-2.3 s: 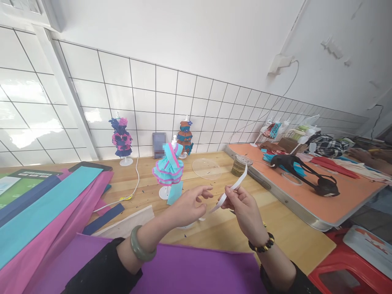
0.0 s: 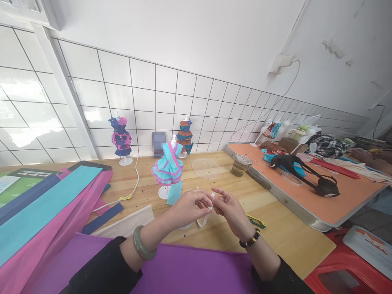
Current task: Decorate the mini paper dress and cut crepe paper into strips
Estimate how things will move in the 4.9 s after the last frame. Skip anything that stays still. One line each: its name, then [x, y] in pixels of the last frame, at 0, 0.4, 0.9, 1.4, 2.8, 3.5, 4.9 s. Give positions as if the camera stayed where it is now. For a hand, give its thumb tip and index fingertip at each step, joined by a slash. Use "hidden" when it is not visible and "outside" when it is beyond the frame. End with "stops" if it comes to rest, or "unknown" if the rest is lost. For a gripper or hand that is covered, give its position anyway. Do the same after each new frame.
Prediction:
black thread snips: [254, 220] [254, 220] [241, 215] [227, 206] [226, 214] [218, 216] [232, 214]
long white double-sided tape strip: [209, 208] [209, 209] [205, 215] [206, 217] [207, 213] stops
left hand: [211, 210]/[212, 211] [214, 214]/[212, 212] [210, 212]/[210, 205] [209, 214]/[211, 193] [211, 210]/[213, 210] [213, 217]/[214, 216] [213, 226]/[211, 190]
right hand: [211, 197]/[212, 190] [213, 197]/[212, 192] [244, 218]/[240, 214] [224, 210]/[221, 209] [221, 214]/[222, 216] [218, 214]/[223, 224] [231, 216]/[231, 216]

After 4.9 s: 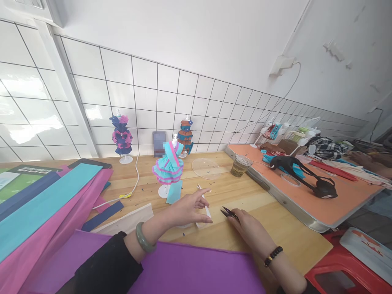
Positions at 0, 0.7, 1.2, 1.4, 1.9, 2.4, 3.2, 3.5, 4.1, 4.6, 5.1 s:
long white double-sided tape strip: [208, 212] [206, 217] [208, 218] [211, 220] [213, 222] [210, 219] [227, 262] stops
left hand: [212, 225]/[211, 189] [209, 212]/[210, 188] [205, 194]/[204, 178] [204, 195]/[202, 177] [204, 198]/[197, 179] [201, 199]/[205, 182] [201, 195]/[214, 185] [189, 175]/[187, 172] [180, 168]/[178, 165] [175, 164]/[174, 163] [168, 158]/[164, 154]
right hand: [230, 216]/[229, 215] [203, 222]/[207, 233] [206, 225]/[205, 233] [211, 226]/[206, 223] [222, 232]/[217, 222] [229, 215]/[223, 207] [214, 189]/[214, 199] [210, 189]/[210, 197] [196, 186]/[195, 193] [186, 163]/[183, 167] [184, 160]/[180, 163]

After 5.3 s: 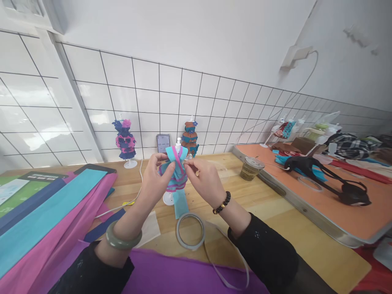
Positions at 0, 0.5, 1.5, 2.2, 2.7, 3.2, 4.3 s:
left hand: [173, 164]/[168, 158] [175, 165]/[171, 159] [178, 166]/[169, 158] [177, 167]/[165, 154] [178, 167]/[167, 153] [178, 168]/[167, 153] [177, 169]/[163, 145]
right hand: [189, 167]/[184, 170] [186, 166]/[182, 169] [186, 166]/[182, 170] [189, 165]/[186, 170] [183, 165]/[180, 165] [182, 168]/[182, 165] [179, 167]/[179, 166]

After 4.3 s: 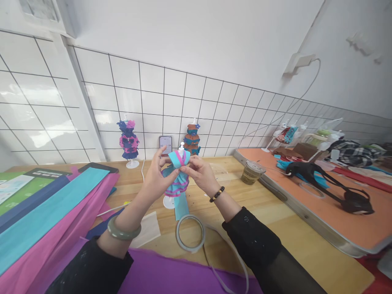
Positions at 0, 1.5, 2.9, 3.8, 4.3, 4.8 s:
turquoise and pink paper dress on mini mannequin: [176, 177] [170, 172] [164, 167] [162, 170] [163, 194] [164, 200]
left hand: [179, 170]/[167, 146] [172, 165]/[156, 141] [166, 164]/[151, 142] [167, 163]/[150, 139] [160, 162]/[160, 139] [161, 165]/[168, 142]
right hand: [182, 168]/[182, 167] [255, 229]/[268, 247] [270, 233]/[278, 255] [268, 235]/[277, 255] [264, 232]/[271, 252] [170, 245]/[157, 249]

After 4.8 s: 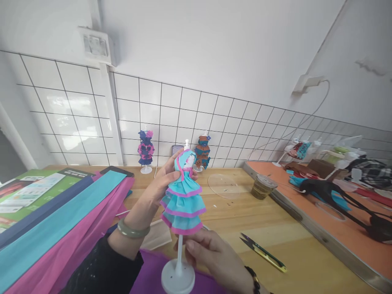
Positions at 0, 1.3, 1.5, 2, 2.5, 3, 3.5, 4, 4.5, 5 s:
turquoise and pink paper dress on mini mannequin: [184, 203] [188, 182] [188, 182] [186, 184] [186, 184] [186, 185] [186, 185] [188, 182] [190, 180] [190, 177]
left hand: [183, 172]/[187, 152] [186, 164]/[174, 149] [185, 165]/[173, 148] [187, 166]/[172, 147] [187, 166]/[172, 147] [187, 167]/[172, 147] [187, 168]/[174, 147] [186, 168]/[174, 147] [184, 166]/[175, 147] [180, 163]/[174, 147]
right hand: [189, 244]/[175, 247] [191, 210]/[191, 219] [191, 210]/[191, 220] [190, 210]/[192, 220] [190, 211]/[192, 221] [189, 211]/[194, 221] [190, 211]/[195, 221] [191, 210]/[191, 218] [192, 209]/[192, 218] [193, 205]/[192, 214]

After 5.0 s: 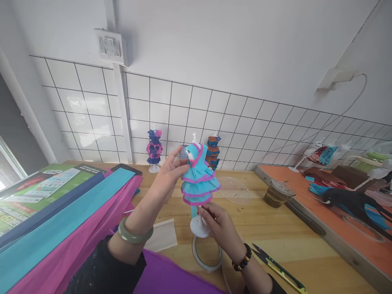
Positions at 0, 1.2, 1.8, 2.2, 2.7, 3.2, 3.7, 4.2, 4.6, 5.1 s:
turquoise and pink paper dress on mini mannequin: [198, 179] [216, 164] [213, 165] [209, 163] [193, 174] [190, 182] [185, 180] [188, 182] stops
black thread snips: [264, 256] [264, 256] [264, 256] [264, 256] [264, 256] [264, 256] [264, 256] [268, 258] [272, 255] [277, 269]
left hand: [189, 165]/[182, 147] [181, 160]/[174, 145] [181, 161]/[173, 146] [183, 161]/[175, 148] [190, 163]/[175, 145] [193, 168]/[173, 142] [193, 170]/[174, 143] [196, 175]/[180, 148] [196, 179]/[185, 154] [192, 192]/[183, 157]
right hand: [201, 209]/[200, 219] [210, 181]/[207, 185] [206, 178]/[203, 184] [202, 178]/[198, 185] [198, 193]/[195, 202] [205, 205]/[199, 207] [254, 258]/[248, 252] [281, 271]/[273, 261] [293, 279]/[279, 261] [268, 270]/[265, 259]

